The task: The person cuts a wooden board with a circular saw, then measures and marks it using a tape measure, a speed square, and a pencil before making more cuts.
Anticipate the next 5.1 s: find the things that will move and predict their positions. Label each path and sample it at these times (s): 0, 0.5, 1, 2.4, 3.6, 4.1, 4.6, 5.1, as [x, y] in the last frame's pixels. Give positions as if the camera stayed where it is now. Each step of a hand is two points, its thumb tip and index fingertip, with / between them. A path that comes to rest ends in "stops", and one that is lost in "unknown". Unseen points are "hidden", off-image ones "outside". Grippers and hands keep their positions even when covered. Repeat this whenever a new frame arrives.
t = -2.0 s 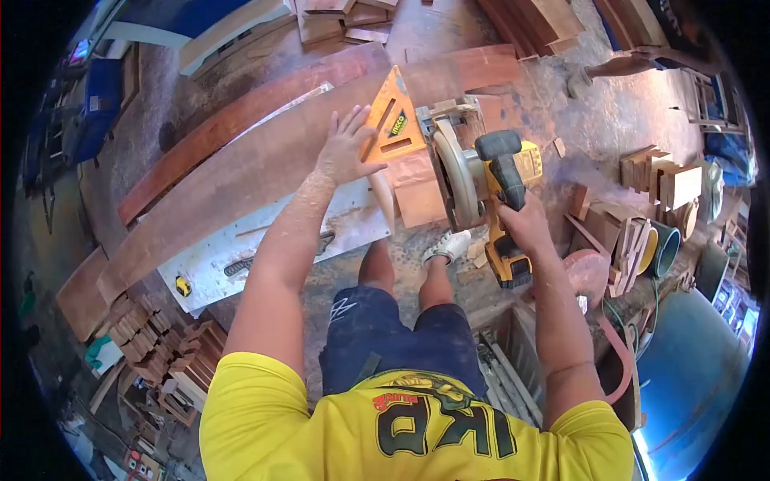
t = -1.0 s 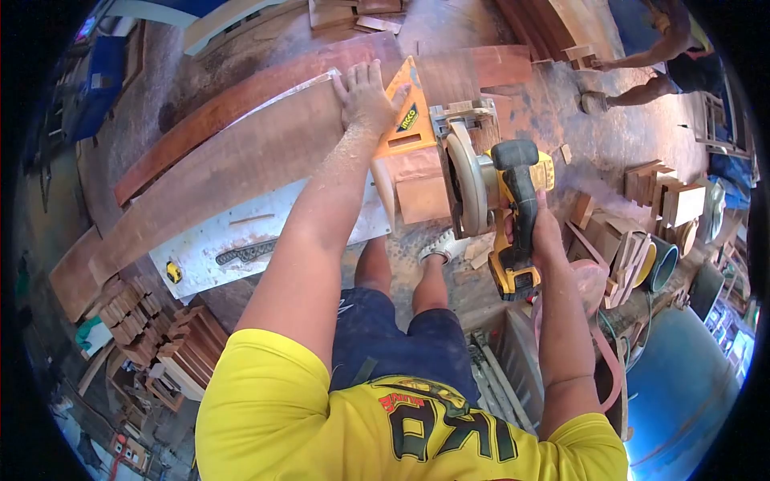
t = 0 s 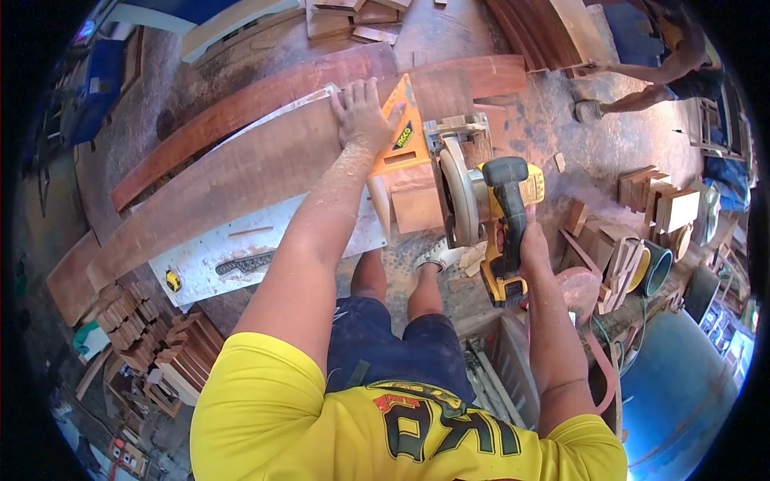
yellow and black circular saw: [485, 196] [485, 186] [481, 171] [475, 145] [464, 102] [447, 55] [515, 138] [578, 302]
orange speed square: [402, 132] [403, 134] [403, 135] [405, 136] [406, 137] [406, 136] [406, 140] [385, 136]
left hand: [400, 105]/[371, 78] [401, 107]/[372, 80] [397, 105]/[371, 80] [395, 104]/[373, 82] [395, 106]/[374, 81] [395, 105]/[371, 80] [395, 106]/[375, 80] [395, 106]/[395, 85]
right hand: [533, 203]/[500, 223] [534, 191]/[501, 212] [532, 177]/[498, 195] [531, 147]/[500, 167] [523, 92]/[491, 117] [506, 32]/[475, 57] [531, 143]/[524, 153] [580, 309]/[575, 308]

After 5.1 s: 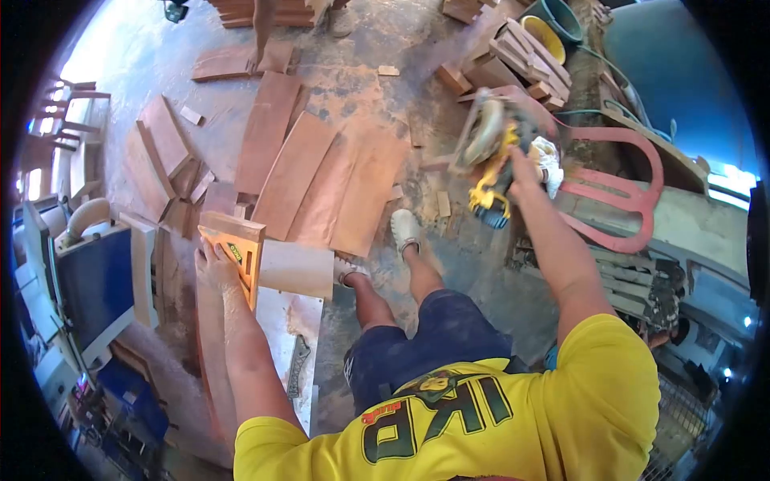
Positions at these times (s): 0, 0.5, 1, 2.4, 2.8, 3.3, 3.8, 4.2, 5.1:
yellow and black circular saw: [491, 147] [545, 137] [539, 144] stops
orange speed square: [239, 257] [234, 253] [233, 300] [234, 347] [248, 332] [249, 381] stops
yellow tape measure: [283, 440] [283, 440] [283, 440] [287, 433] [286, 412] [303, 400] [278, 330] [245, 353] [249, 411]
wooden pencil: hidden hidden hidden [263, 392] [230, 347] [232, 292] [263, 310] [252, 195] [248, 202]
left hand: [218, 243]/[204, 236] [260, 277]/[233, 266] [260, 324]/[241, 320] [291, 430]/[281, 433] [283, 415]/[278, 398] [298, 402]/[296, 385] [289, 328]/[279, 318] [250, 347]/[245, 340] [248, 400]/[248, 400]
right hand: [506, 146]/[504, 148] [559, 129]/[552, 132] [518, 150]/[517, 168] [270, 380]/[265, 376] [238, 340]/[241, 331] [244, 282]/[226, 280] [276, 324]/[279, 315] [258, 215]/[269, 213] [255, 218]/[269, 213]

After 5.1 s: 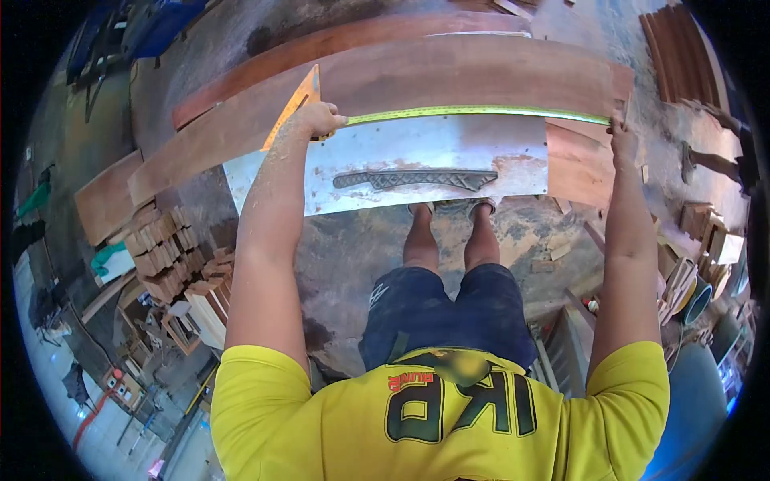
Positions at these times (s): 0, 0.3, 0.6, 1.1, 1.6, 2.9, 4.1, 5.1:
yellow tape measure: [322, 127] [324, 135] [340, 134] [344, 140] [341, 142] [342, 140] [342, 140] [358, 207]
wooden pencil: [626, 111] [626, 108] [625, 109] [630, 116] [620, 125] [406, 98] [410, 92] [574, 163]
left hand: [346, 120]/[335, 120] [343, 118]/[333, 119] [359, 117]/[351, 119] [359, 117]/[346, 123] [359, 117]/[348, 121] [358, 118]/[347, 123] [356, 119]/[347, 122] [391, 185]/[377, 180]
right hand: [610, 114]/[609, 126] [611, 116]/[611, 126] [612, 115]/[611, 125] [613, 116]/[610, 124] [615, 124]/[611, 125] [380, 113]/[382, 108] [379, 106]/[384, 104] [550, 126]/[545, 129]

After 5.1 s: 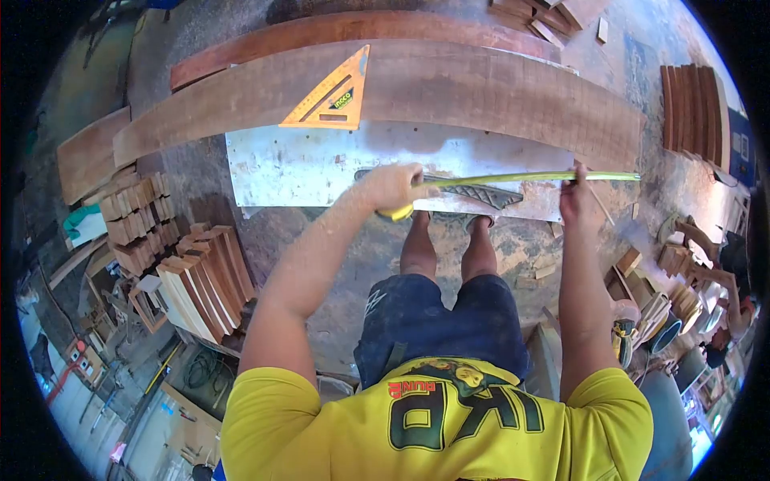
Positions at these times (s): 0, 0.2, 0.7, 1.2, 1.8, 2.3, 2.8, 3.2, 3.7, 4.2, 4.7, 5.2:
orange speed square: [337, 96] [337, 96] [337, 96] [384, 94] [393, 91] [401, 89] stops
yellow tape measure: [398, 210] [372, 234] [324, 200] [287, 173] stops
wooden pencil: [598, 202] [455, 207] [479, 165] [474, 134] [462, 121] [458, 121] [457, 122] [453, 129] [452, 62] [450, 56] [450, 66] [450, 218]
left hand: [436, 193]/[415, 184] [393, 220]/[385, 205] [306, 145]/[281, 133] [377, 133]/[381, 89] unknown
right hand: [583, 164]/[578, 165] [448, 193]/[444, 192] [444, 161]/[441, 162] [439, 124]/[441, 120] [429, 119]/[433, 115] [428, 117]/[431, 113] [426, 117]/[431, 114] [427, 121]/[432, 117] [425, 62]/[432, 61] [424, 56]/[430, 56] [428, 59]/[431, 59] [433, 192]/[432, 186]

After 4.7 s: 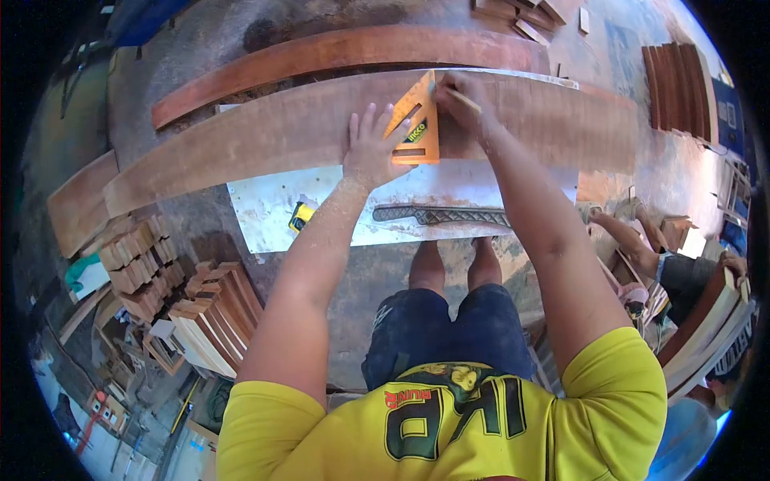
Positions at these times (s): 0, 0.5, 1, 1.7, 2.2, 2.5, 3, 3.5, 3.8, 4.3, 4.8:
orange speed square: [416, 126] [415, 126] [418, 125] [404, 131] [579, 142] [579, 142] [579, 142] [579, 142] [579, 142] [579, 142] [556, 145]
long brown wooden board: [373, 103] [373, 103] [373, 103] [373, 103] [373, 103] [444, 116] [494, 124] [540, 130] [519, 130] [506, 128] [437, 113]
wooden pencil: [462, 99] [475, 251] [552, 143] [467, 202] [456, 179] stops
left hand: [412, 166]/[410, 122] [414, 167]/[409, 123] [413, 166]/[411, 123] [403, 169]/[401, 125] [411, 128]/[404, 85] [455, 91]/[442, 72] [571, 96]/[554, 81] [592, 114]/[589, 77] [494, 159]/[476, 96] [513, 154]/[494, 98] [408, 176]/[383, 146]
right hand: [439, 92]/[442, 91] [456, 228]/[455, 221] [548, 118]/[566, 102] [486, 195]/[485, 188] [586, 182]/[580, 184] [621, 152]/[602, 147] [665, 157]/[649, 147] [657, 170]/[642, 158] [622, 157]/[603, 153] [611, 164]/[595, 172] [554, 176]/[555, 152]

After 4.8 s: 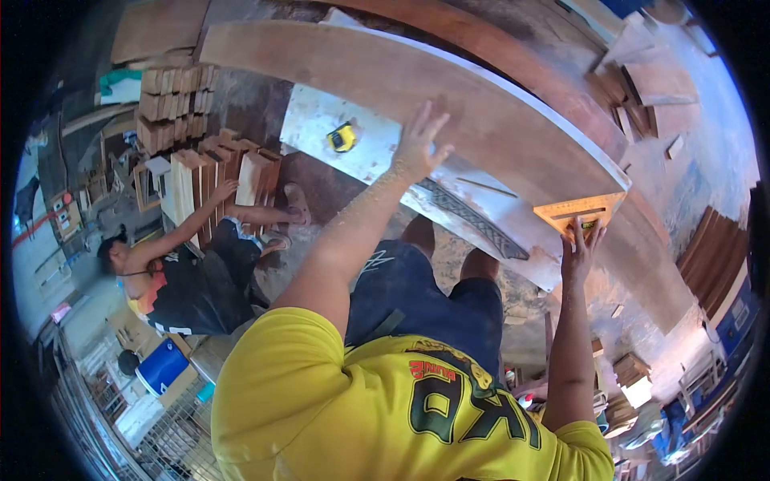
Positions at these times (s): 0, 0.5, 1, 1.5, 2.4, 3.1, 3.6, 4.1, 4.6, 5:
orange speed square: [581, 214] [560, 196] [562, 194] [581, 210] [590, 220] [593, 223] [585, 208] [578, 195] stops
left hand: [450, 155]/[447, 119] [354, 148]/[346, 121] [420, 176]/[432, 139] [541, 226]/[577, 208] [559, 236]/[594, 216] [563, 238]/[593, 216] unknown
right hand: [564, 238]/[577, 219] [542, 220]/[553, 199] [541, 218]/[557, 198] [560, 234]/[576, 219] [570, 255]/[605, 248] [566, 248]/[603, 245] [580, 255]/[604, 250] [547, 400]/[547, 397] [541, 422]/[538, 416] [546, 419]/[548, 419]

